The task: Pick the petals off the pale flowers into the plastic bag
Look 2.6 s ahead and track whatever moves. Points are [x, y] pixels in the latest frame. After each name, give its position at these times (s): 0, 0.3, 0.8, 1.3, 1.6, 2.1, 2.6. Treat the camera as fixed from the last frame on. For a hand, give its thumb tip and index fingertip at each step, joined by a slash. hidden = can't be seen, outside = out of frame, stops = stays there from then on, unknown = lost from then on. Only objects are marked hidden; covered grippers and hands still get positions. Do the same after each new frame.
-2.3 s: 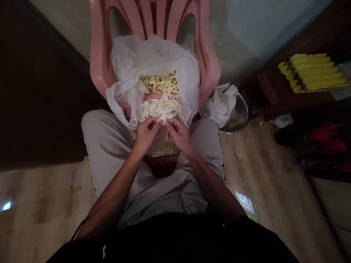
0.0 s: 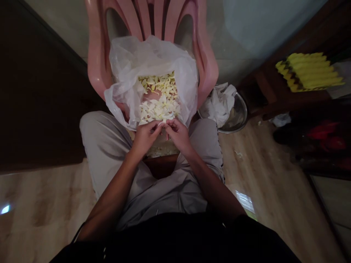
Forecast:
pale flower: [164, 122] [163, 125] [178, 118] [189, 118] [201, 110] [168, 120] [169, 120]
left hand: [163, 125]/[166, 126] [162, 129]/[166, 127] [153, 119]/[157, 121] [155, 120]/[157, 122] [148, 117]/[152, 120] [162, 125]/[164, 121] [161, 129]/[168, 122]
right hand: [164, 123]/[166, 127] [164, 126]/[165, 128] [178, 120]/[180, 121] [194, 117]/[194, 118] [198, 116]/[196, 118] [165, 123]/[164, 120] [167, 122]/[165, 118]

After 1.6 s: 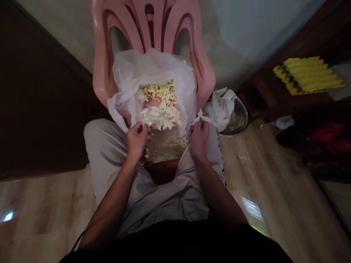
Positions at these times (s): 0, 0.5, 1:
pale flower: [200, 115] [167, 126] [169, 126]
left hand: [149, 124]/[152, 127] [162, 132]/[164, 127] [161, 135]/[167, 128]
right hand: [196, 122]/[195, 123] [165, 129]/[164, 126] [166, 128]/[164, 124]

